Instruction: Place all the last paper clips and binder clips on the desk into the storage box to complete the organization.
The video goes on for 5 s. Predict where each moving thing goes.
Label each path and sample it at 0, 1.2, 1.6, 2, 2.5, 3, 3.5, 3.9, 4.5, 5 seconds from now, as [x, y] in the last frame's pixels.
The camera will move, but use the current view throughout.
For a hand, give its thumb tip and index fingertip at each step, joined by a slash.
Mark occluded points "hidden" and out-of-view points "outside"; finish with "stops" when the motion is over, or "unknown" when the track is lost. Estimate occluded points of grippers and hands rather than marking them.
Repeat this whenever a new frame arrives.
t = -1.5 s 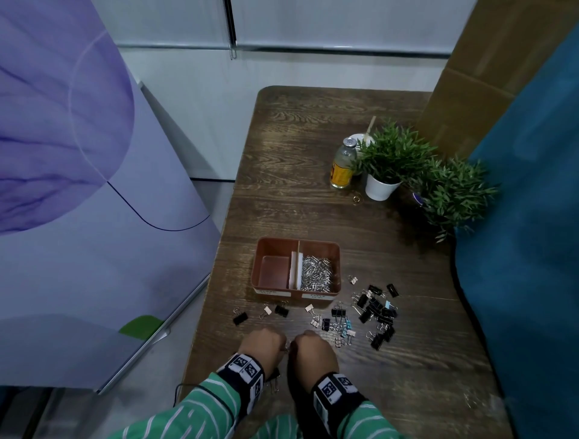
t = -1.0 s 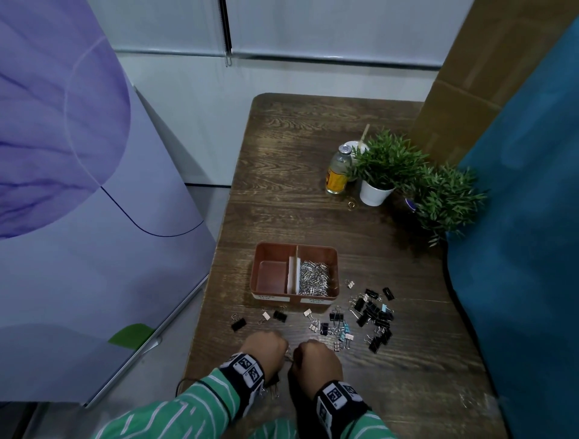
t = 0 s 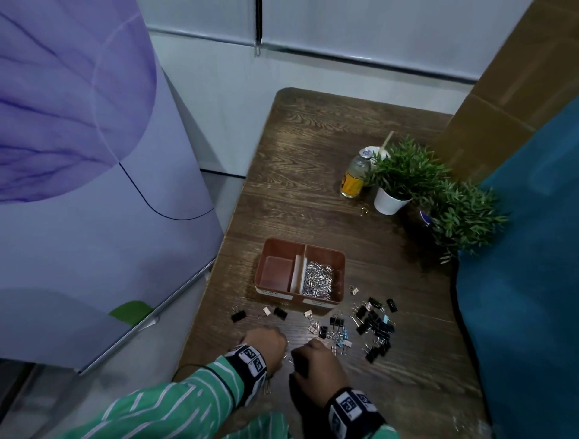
left hand: [275, 351]/[274, 343] [298, 320]/[297, 319] [280, 353]/[279, 346] [283, 355]/[280, 347] [288, 327]/[286, 330] [324, 270]/[321, 272] [263, 266]/[268, 265] [237, 309]/[235, 302] [226, 328]/[227, 311] [247, 391]/[252, 354]
right hand: [298, 370]/[298, 368] [330, 309]/[329, 313] [333, 287]/[331, 291] [308, 352]/[303, 350] [290, 359]/[292, 353] [290, 366]/[293, 366] [328, 311]/[328, 315] [322, 286]/[319, 287] [282, 320]/[273, 308] [288, 352]/[291, 348]

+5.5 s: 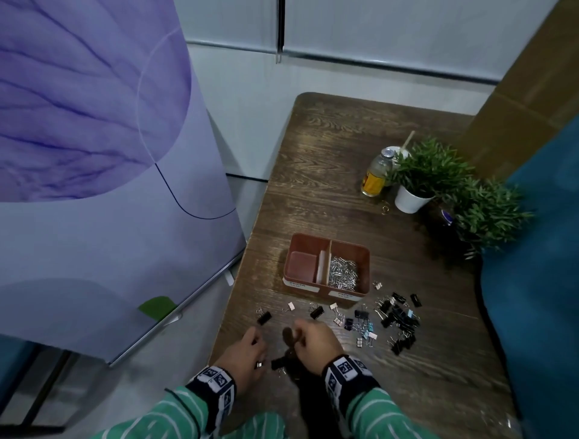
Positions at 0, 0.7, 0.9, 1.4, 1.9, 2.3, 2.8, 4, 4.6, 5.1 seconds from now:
black binder clip: [293, 362] [293, 362] [293, 362] [293, 362] [293, 362] [293, 362] [293, 362] [275, 367] [298, 358] [315, 351]
left hand: [266, 365]/[262, 357] [264, 348]/[266, 336] [265, 347]/[269, 333] [267, 344]/[274, 334] [267, 344]/[275, 323] [278, 357]/[278, 339] [290, 385]/[292, 351] [269, 362]/[268, 360] [281, 366]/[281, 349] [255, 335]/[252, 315]
right hand: [303, 342]/[298, 343] [289, 341]/[289, 338] [286, 341]/[287, 342] [280, 343]/[287, 340] [297, 339]/[301, 344] [355, 261]/[351, 256] [322, 362]/[317, 356] [301, 367]/[303, 368] [350, 287]/[348, 290] [345, 321]/[341, 317]

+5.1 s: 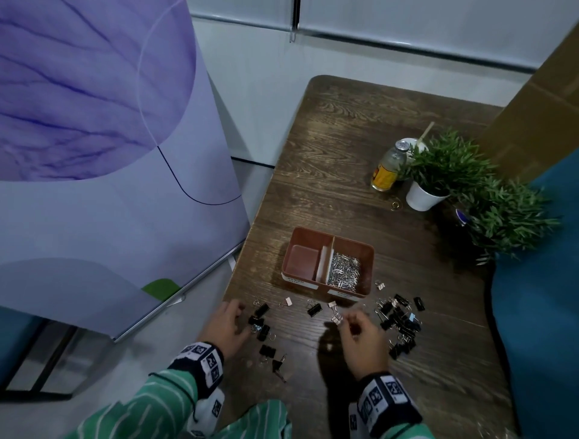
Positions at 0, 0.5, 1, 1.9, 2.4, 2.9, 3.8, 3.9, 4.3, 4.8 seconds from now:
small pale pink binder clip: [289, 301] [289, 301] [289, 301] [289, 301] [289, 301] [289, 301] [289, 301] [289, 301] [289, 301] [291, 321]
black binder clip: [268, 351] [268, 351] [268, 351] [268, 351] [268, 351] [268, 351] [268, 351] [268, 351] [268, 351] [307, 345]
left hand: [250, 329]/[248, 308] [245, 326]/[250, 322] [258, 303]/[262, 293] [346, 260]/[345, 262] [332, 330]/[328, 324] [295, 323]/[293, 316] [283, 350]/[292, 324] [288, 352]/[292, 313] [287, 356]/[297, 300] [288, 354]/[292, 330]
right hand: [342, 322]/[339, 318] [270, 389]/[265, 342] [296, 358]/[295, 350] [346, 348]/[344, 326] [355, 335]/[353, 326] [346, 342]/[348, 342] [366, 269]/[362, 268] [364, 280]/[361, 277] [307, 378]/[312, 308] [320, 355]/[311, 329]

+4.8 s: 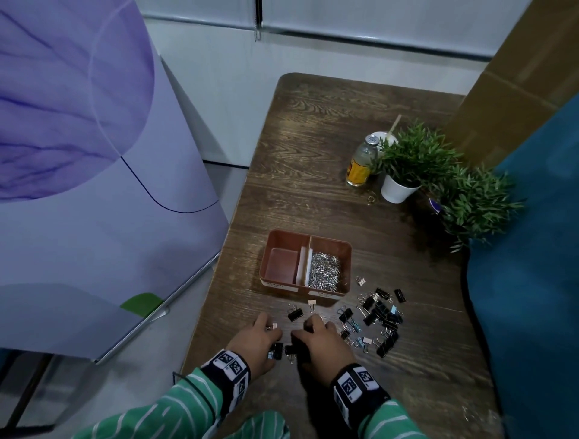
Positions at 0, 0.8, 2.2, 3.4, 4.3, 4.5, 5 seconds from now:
black binder clip: [291, 349] [303, 354] [290, 263] hidden hidden hidden hidden
small teal binder clip: hidden hidden hidden hidden [348, 344] [331, 350] [333, 366]
left hand: [272, 361]/[276, 335] [279, 358]/[280, 342] [269, 330]/[271, 284] [345, 364]/[358, 317] [337, 346]/[343, 332] [326, 347]/[333, 337] [305, 340]/[308, 329]
right hand: [305, 359]/[294, 333] [309, 355]/[305, 354] [286, 260]/[282, 252] [366, 364]/[380, 322] [366, 361]/[363, 352] [367, 358]/[367, 359] [377, 357]/[377, 355]

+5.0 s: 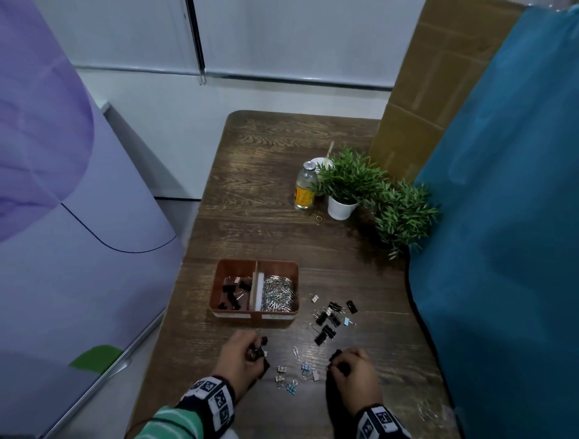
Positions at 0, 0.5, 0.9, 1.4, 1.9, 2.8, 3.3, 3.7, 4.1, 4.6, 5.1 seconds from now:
left hand: [258, 365]/[259, 353] [227, 298]/[230, 288] [224, 307]/[232, 289] [211, 344]/[219, 300] [238, 367]/[247, 331] outside/[317, 395] [286, 408]/[295, 392] [283, 393]/[284, 388] [262, 347]/[262, 344] [226, 286]/[226, 287] [224, 285]/[219, 262]
right hand: [333, 371]/[331, 369] [282, 335]/[284, 328] [243, 303]/[244, 298] [225, 293]/[223, 282] [326, 324]/[337, 303] [348, 351]/[343, 338] [350, 355]/[348, 342] [356, 352]/[364, 344] [307, 319]/[314, 313] [248, 288]/[254, 280] [244, 292]/[234, 272]

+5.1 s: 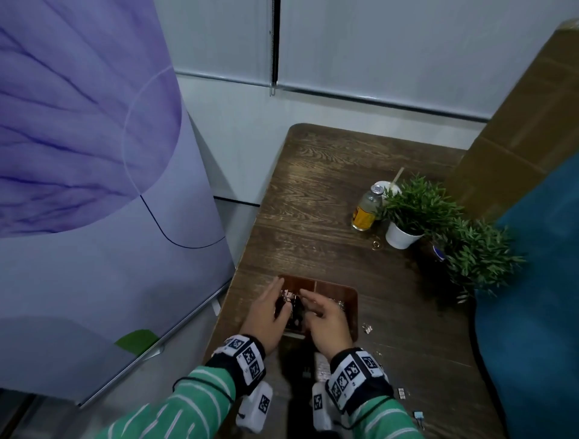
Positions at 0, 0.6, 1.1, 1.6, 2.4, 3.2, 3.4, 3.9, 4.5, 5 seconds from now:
black binder clip: [386, 391] [386, 391] [386, 391] [386, 391] [386, 391] hidden hidden hidden [394, 368] hidden
left hand: [288, 304]/[283, 278] [319, 419]/[318, 375] [301, 402]/[302, 392] [297, 412]/[293, 404] [348, 371]/[345, 387] [378, 375]/[368, 362] [371, 374]/[365, 357] [371, 378]/[360, 368] [348, 362]/[338, 370] [294, 288]/[292, 296]
right hand: [307, 314]/[299, 291] [330, 435]/[334, 425] [392, 431]/[392, 426] [413, 410]/[424, 401] [414, 378]/[420, 393] [396, 417]/[397, 404] [395, 417]/[395, 403] [408, 413]/[416, 415] [400, 364]/[397, 364] [313, 291]/[306, 285]

